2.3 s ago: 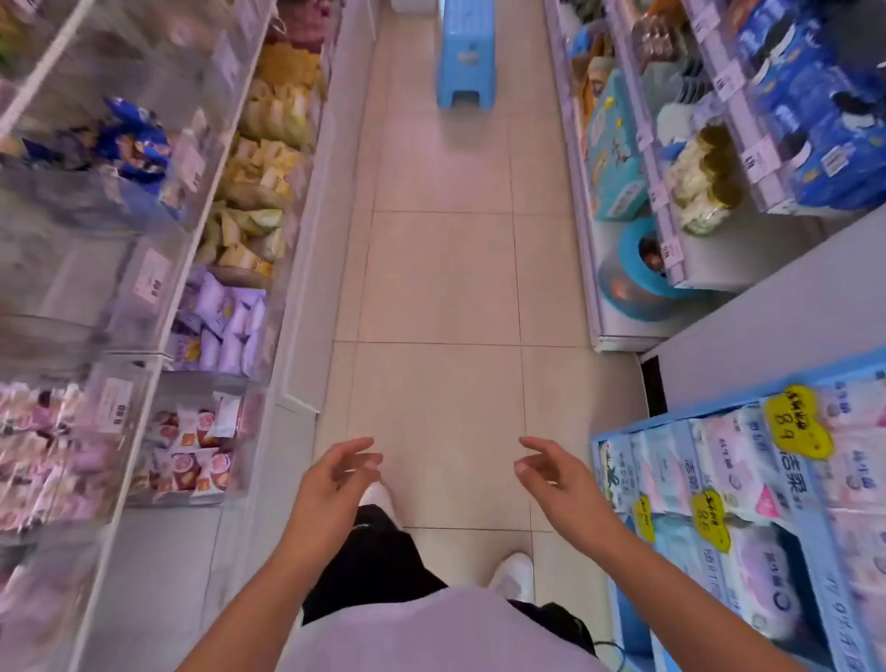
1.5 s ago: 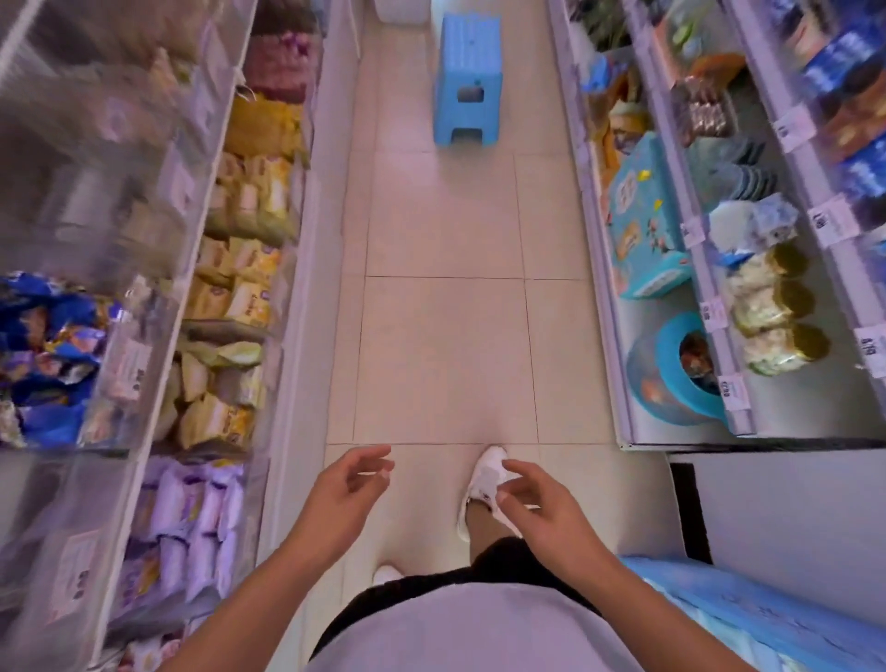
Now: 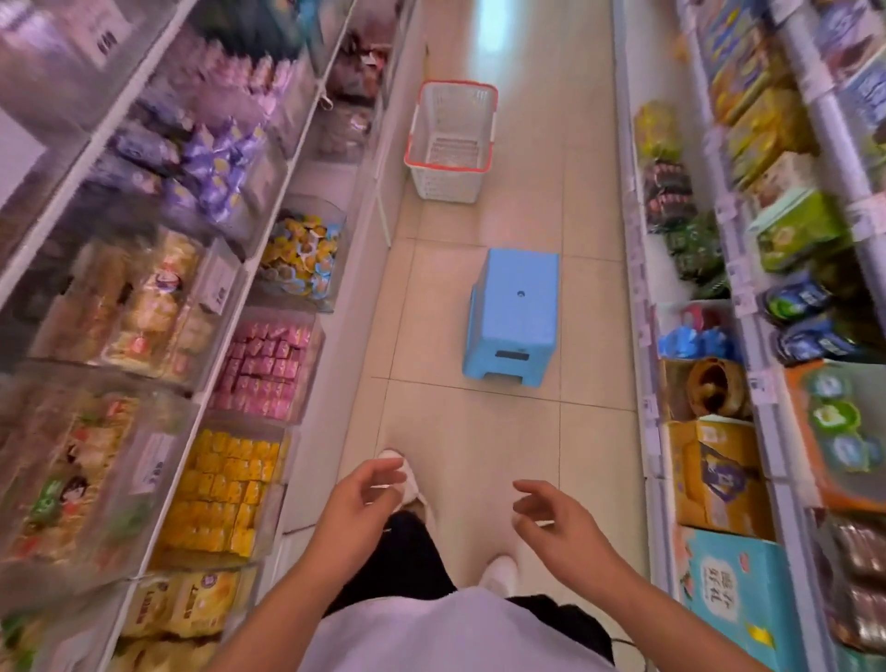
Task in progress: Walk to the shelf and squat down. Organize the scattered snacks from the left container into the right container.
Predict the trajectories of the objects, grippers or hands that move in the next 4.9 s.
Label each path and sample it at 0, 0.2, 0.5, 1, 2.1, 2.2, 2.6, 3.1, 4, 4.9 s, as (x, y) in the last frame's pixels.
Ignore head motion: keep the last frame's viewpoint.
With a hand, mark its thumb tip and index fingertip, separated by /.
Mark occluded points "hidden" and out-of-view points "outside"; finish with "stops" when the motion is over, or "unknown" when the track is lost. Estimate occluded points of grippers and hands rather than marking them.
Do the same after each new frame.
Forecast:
blue egg-shaped snack pack: hidden hidden hidden hidden hidden hidden hidden (309, 254) (306, 198) hidden
left hand: (398, 490)/(404, 465) (394, 383)/(400, 364) (386, 284)/(392, 268) (355, 224)/(354, 210) (329, 250)/(312, 255) (327, 256)/(313, 257) (329, 266)/(317, 266) (312, 251)/(304, 244) (312, 190)/(299, 181) (308, 236)/(285, 239)
right hand: (515, 519)/(510, 489) (492, 415)/(491, 393) (464, 304)/(462, 288) (439, 214)/(432, 209) (339, 211)/(320, 225) (336, 226)/(319, 238) (332, 243)/(329, 242) (329, 247)/(323, 244) (300, 184)/(295, 191) (303, 205)/(284, 202)

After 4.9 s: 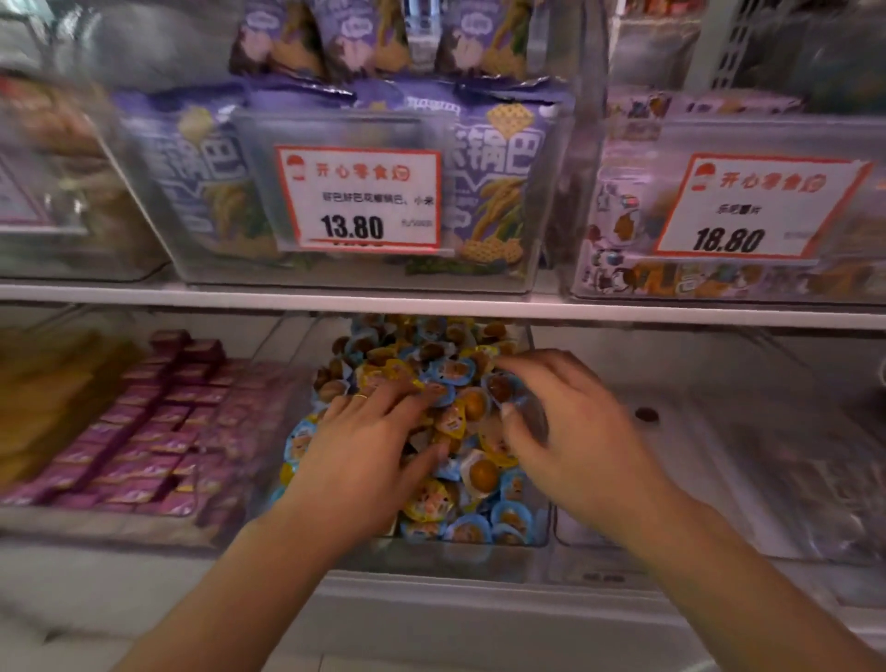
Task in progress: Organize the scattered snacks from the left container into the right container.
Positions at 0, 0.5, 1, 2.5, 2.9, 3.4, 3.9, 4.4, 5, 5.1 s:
blue egg-shaped snack pack: hidden hidden (509, 377) (596, 381) hidden hidden hidden hidden hidden hidden
blue egg-shaped snack pack: hidden hidden hidden hidden hidden hidden (432, 363) (444, 390) (477, 376) (475, 373)
left hand: (444, 445)/(433, 401) (432, 414)/(451, 361) (416, 379)/(430, 373) (453, 414)/(465, 388) (465, 436)/(460, 392) (399, 440)/(397, 392) (398, 416)/(400, 371) (457, 413)/(445, 357) (395, 363)/(393, 351) (391, 372)/(385, 356)
right hand: (508, 403)/(496, 361) (484, 414)/(450, 371) (507, 378)/(488, 352) (563, 381)/(550, 365) (603, 372)/(577, 362) (402, 359)/(409, 303) (406, 376)/(409, 349) (427, 361)/(408, 381) (437, 374)/(436, 347) (433, 370)/(423, 348)

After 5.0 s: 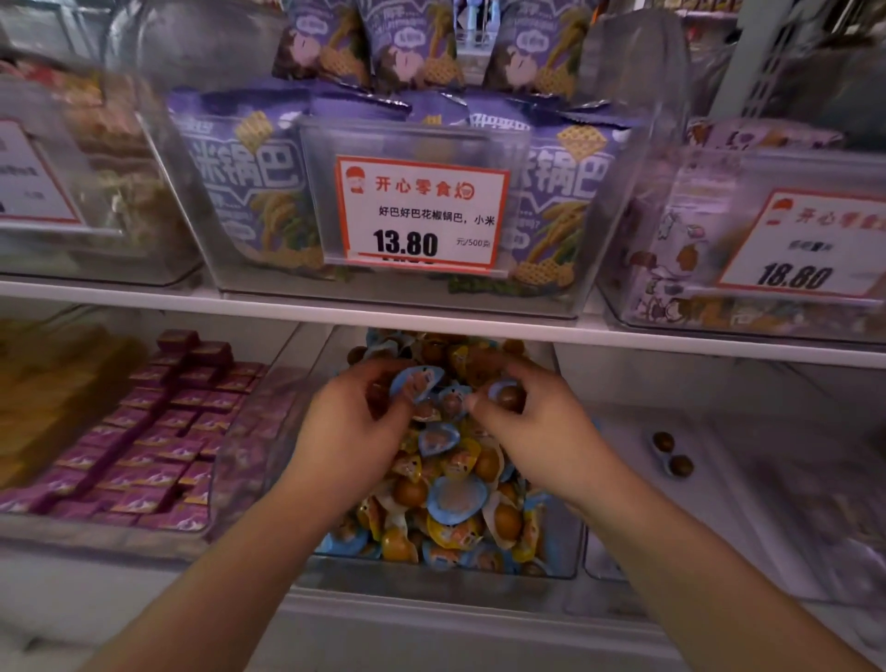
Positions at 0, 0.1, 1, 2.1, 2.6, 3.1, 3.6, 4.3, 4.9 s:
blue egg-shaped snack pack: (505, 396) (507, 394) (520, 430) hidden hidden hidden hidden hidden hidden
blue egg-shaped snack pack: hidden hidden hidden hidden hidden hidden hidden (467, 428) (632, 443)
blue egg-shaped snack pack: hidden hidden hidden hidden hidden (506, 431) (544, 449) (524, 477) (691, 479)
left hand: (422, 379)/(419, 366) (417, 388)/(412, 371) (424, 363)/(431, 360) (480, 439)/(473, 425) (444, 402)/(450, 364) (436, 419)/(458, 402) (515, 463)/(499, 425) (475, 398)/(480, 397) (649, 439)/(655, 414)
right hand: (464, 392)/(462, 364) (463, 388)/(453, 365) (466, 411)/(478, 434) (616, 395)/(595, 379) (490, 451)/(471, 383) (491, 442)/(480, 406) (533, 459)/(527, 433) (510, 498)/(494, 455) (654, 493)/(655, 485)

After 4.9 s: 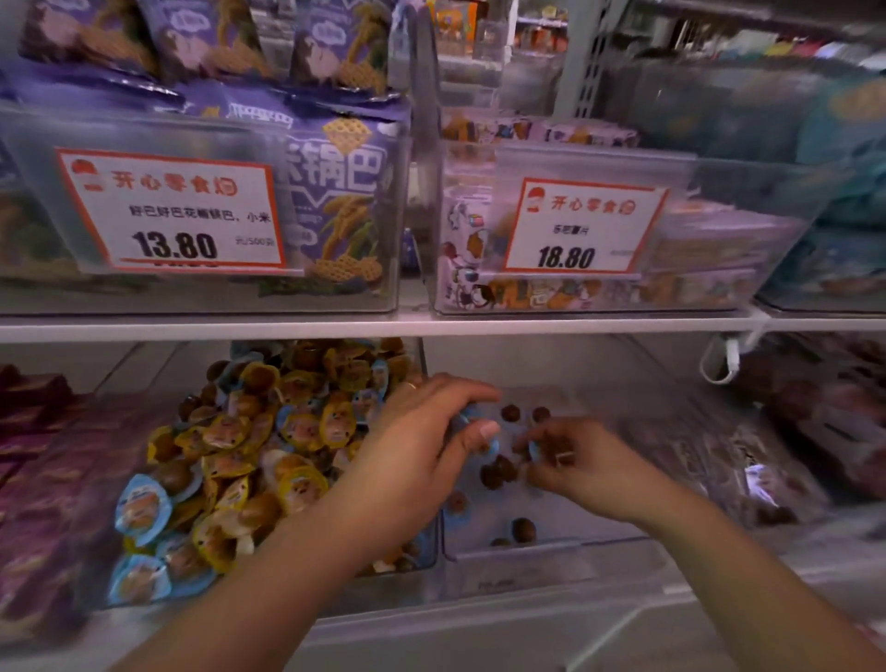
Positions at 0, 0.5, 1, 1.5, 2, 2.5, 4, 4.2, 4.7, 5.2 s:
blue egg-shaped snack pack: hidden hidden hidden hidden (351, 384) (343, 410) hidden hidden hidden hidden
left hand: (489, 421)/(499, 395) (449, 456)/(496, 380) (360, 432)/(376, 406) (263, 471)/(269, 425) (240, 503)/(239, 489) (215, 514)/(241, 482) (390, 415)/(403, 384) (374, 434)/(384, 404) (323, 421)/(346, 395) (422, 431)/(407, 373)
right hand: (516, 469)/(516, 461) (518, 398)/(496, 389) (458, 405)/(441, 396) (301, 505)/(317, 453) (305, 503)/(288, 442) (324, 427)/(312, 386) (525, 410)/(505, 390) (444, 423)/(429, 389) (396, 453)/(391, 443) (398, 394)/(384, 393)

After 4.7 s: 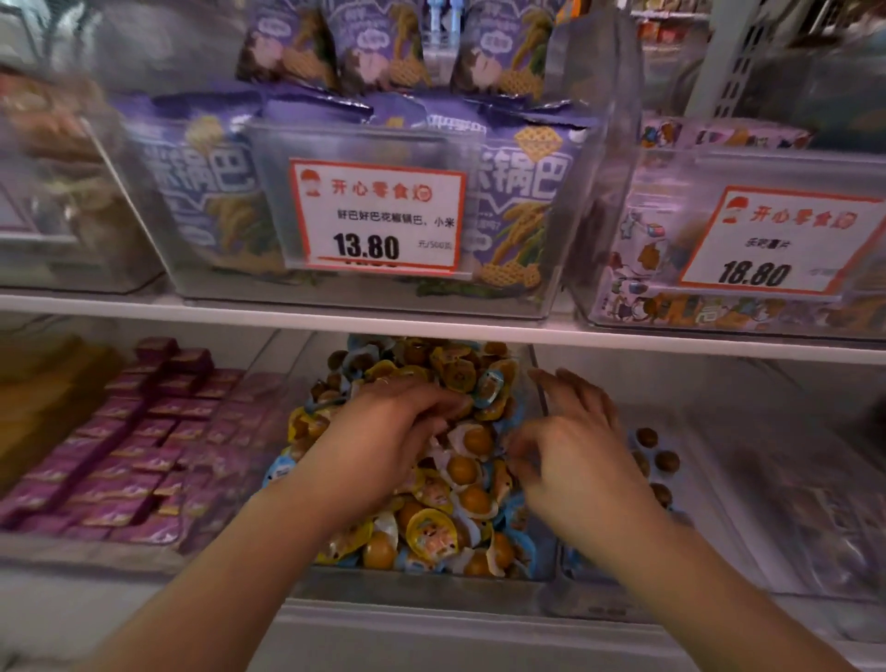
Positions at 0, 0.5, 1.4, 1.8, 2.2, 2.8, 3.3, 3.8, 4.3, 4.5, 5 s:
blue egg-shaped snack pack: hidden (542, 448) (628, 459) (631, 443) hidden hidden hidden hidden hidden hidden hidden
blue egg-shaped snack pack: hidden hidden hidden hidden hidden (510, 454) (549, 405) (546, 434) (498, 447) (461, 472) hidden
blue egg-shaped snack pack: hidden hidden hidden hidden hidden hidden hidden (447, 539) (451, 416) (439, 447) hidden
left hand: (440, 418)/(462, 394) (554, 440)/(543, 380) (522, 412)/(525, 404) (573, 437)/(578, 417) (541, 519)/(534, 475) (494, 437)/(488, 431) (492, 492)/(510, 469) (449, 560)/(460, 506) (464, 431)/(432, 419) (469, 502)/(441, 469) (325, 494)/(341, 492)
right hand: (507, 458)/(501, 446) (526, 400)/(509, 397) (602, 405)/(586, 409) (604, 424)/(599, 422) (650, 390)/(636, 392) (488, 482)/(487, 383) (538, 418)/(524, 385) (542, 443)/(522, 408) (489, 441)/(474, 432) (443, 444)/(429, 445) (431, 498)/(411, 487)

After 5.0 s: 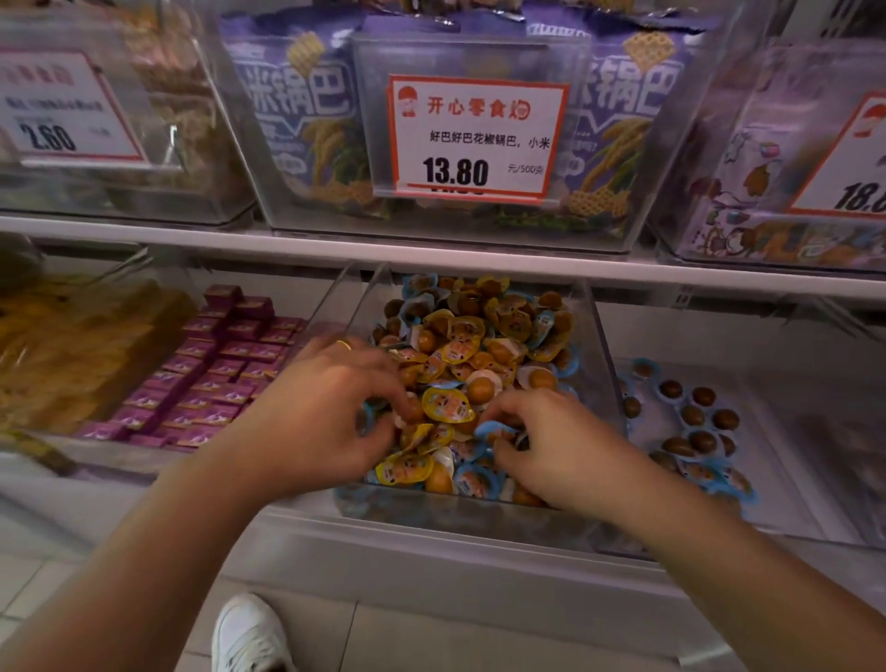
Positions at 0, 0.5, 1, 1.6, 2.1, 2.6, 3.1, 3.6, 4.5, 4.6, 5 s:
blue egg-shaped snack pack: (356, 416) (356, 416) (356, 416) (359, 424) (362, 430) (324, 413) (328, 383) (497, 386) hidden hidden hidden
blue egg-shaped snack pack: hidden (475, 478) (585, 382) hidden hidden hidden hidden hidden hidden hidden hidden
left hand: (395, 423)/(409, 424) (418, 524)/(432, 447) (493, 525)/(488, 436) (444, 418)/(447, 411) (377, 454)/(365, 424) (308, 381)/(337, 390) (342, 378)/(355, 369) (505, 397)/(508, 354) (352, 402)/(377, 383) (346, 421)/(367, 392) (402, 424)/(391, 390)
right hand: (491, 436)/(472, 426) (437, 523)/(446, 476) (559, 367)/(551, 359) (667, 340)/(639, 330) (413, 455)/(439, 478) (371, 528)/(360, 446) (339, 478)/(345, 459) (516, 342)/(460, 360) (576, 354)/(538, 330) (463, 400)/(426, 365) (434, 403)/(415, 394)

